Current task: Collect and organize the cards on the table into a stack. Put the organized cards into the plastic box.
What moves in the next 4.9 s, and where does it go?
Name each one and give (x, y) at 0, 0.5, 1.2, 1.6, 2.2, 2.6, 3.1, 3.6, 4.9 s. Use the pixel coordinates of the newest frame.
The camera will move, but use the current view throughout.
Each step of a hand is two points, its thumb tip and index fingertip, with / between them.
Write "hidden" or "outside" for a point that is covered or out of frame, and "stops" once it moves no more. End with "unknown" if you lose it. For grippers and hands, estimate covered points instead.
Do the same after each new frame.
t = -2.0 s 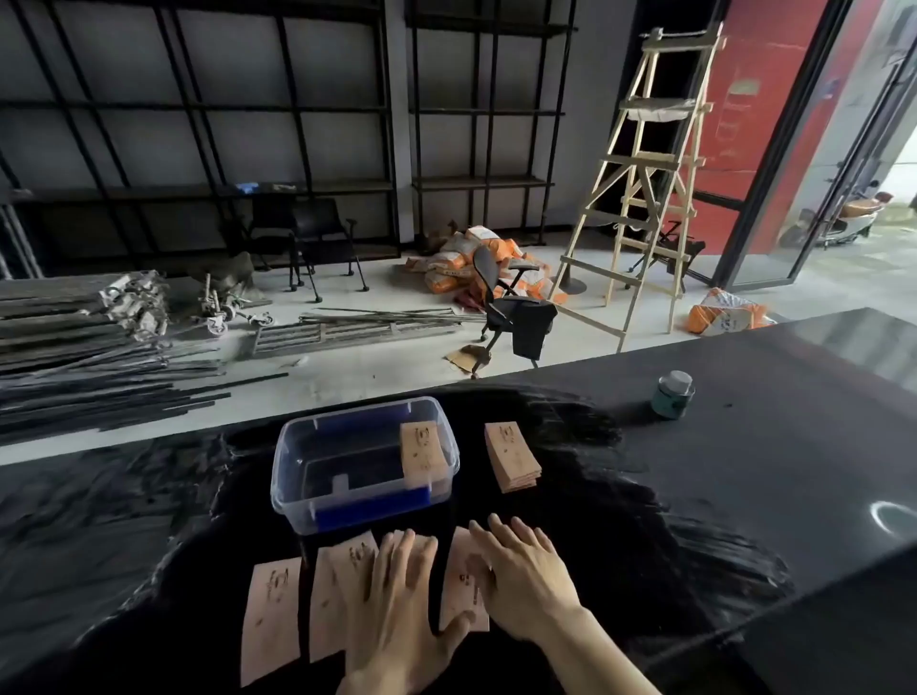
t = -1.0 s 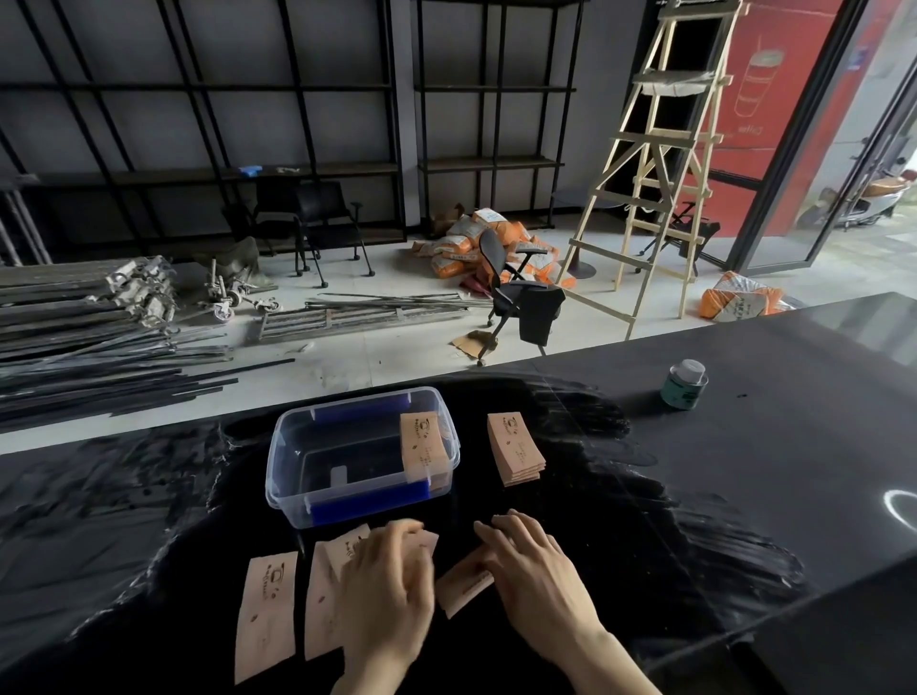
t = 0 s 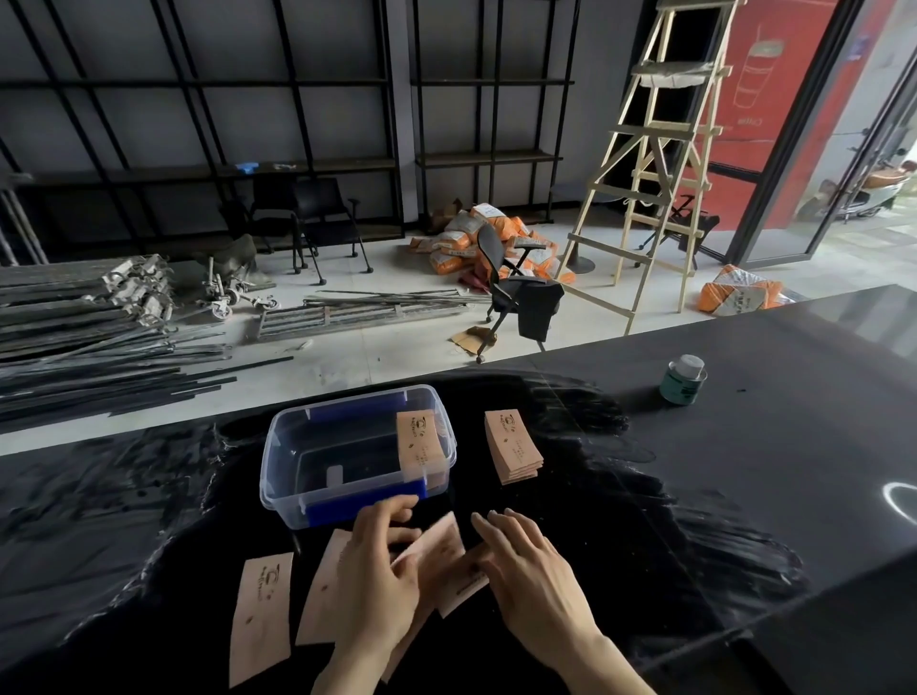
brown printed card: (261, 616) (261, 616) (261, 616) (261, 616) (261, 616) (278, 595) (300, 567) (365, 554) hidden
brown printed card: (324, 590) (324, 590) (324, 590) (347, 574) (381, 550) hidden hidden hidden hidden
brown printed card: (408, 631) (408, 631) (436, 527) hidden hidden hidden hidden hidden hidden
brown printed card: (464, 588) (458, 581) (453, 561) (442, 564) (404, 581) (386, 584) (354, 596) hidden hidden
left hand: (422, 556)/(420, 502) (405, 540)/(416, 521) (422, 528)/(437, 500) (381, 525)/(378, 505) (367, 555)/(375, 526) (306, 558)/(291, 544) (289, 575)/(291, 538) (371, 575)/(357, 528) (509, 429)/(475, 422)
right hand: (484, 568)/(477, 508) (479, 568)/(479, 524) (487, 559)/(483, 509) (477, 563)/(468, 515) (439, 580)/(426, 524) (419, 582)/(406, 529) (381, 580)/(368, 523) (373, 568)/(379, 489) (517, 423)/(523, 423)

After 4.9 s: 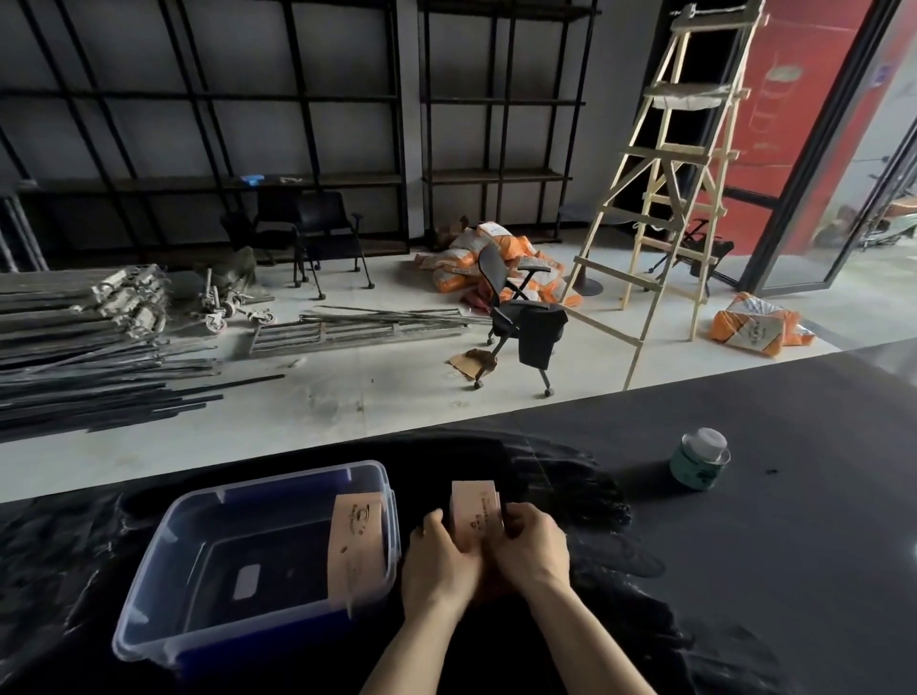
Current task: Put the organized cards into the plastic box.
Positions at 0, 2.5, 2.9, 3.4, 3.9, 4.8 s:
stack of brown cards: (477, 519) outside outside outside outside outside
left hand: (475, 527)/(436, 509) outside outside outside/(204, 671) outside outside/(249, 685)
right hand: (488, 514)/(497, 511) (386, 624)/(316, 660) (309, 649)/(293, 676) (317, 665)/outside (320, 663)/outside (281, 679)/(300, 651)

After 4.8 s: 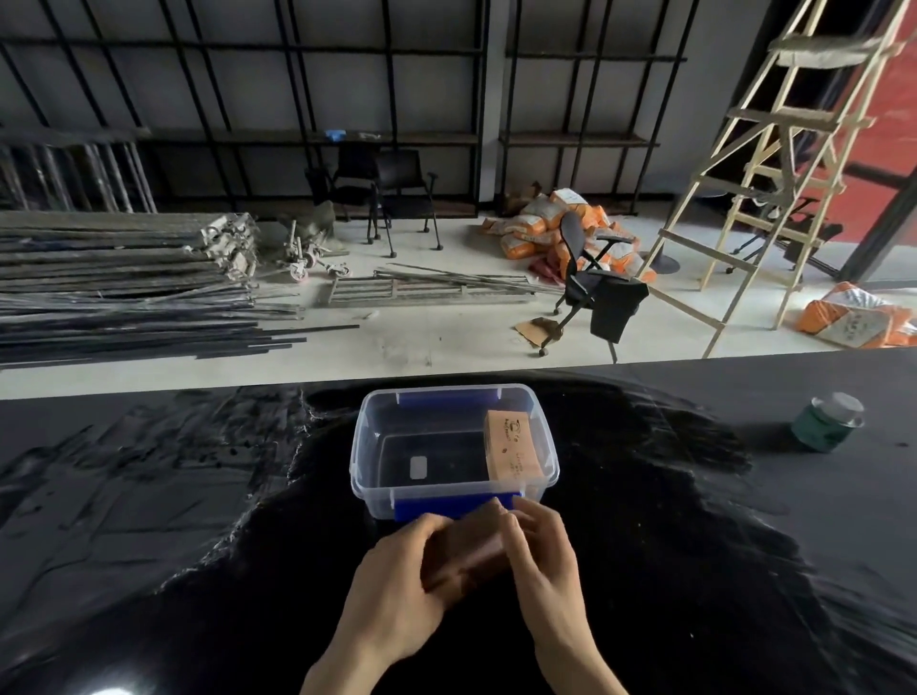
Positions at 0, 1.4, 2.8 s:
stack of brown cards: (467, 547) (435, 442) (474, 488)
left hand: (472, 573)/(468, 525) (439, 431)/(435, 439) (474, 472)/(452, 468)
right hand: (497, 522)/(501, 509) (492, 514)/(504, 454) (578, 494)/(596, 463)

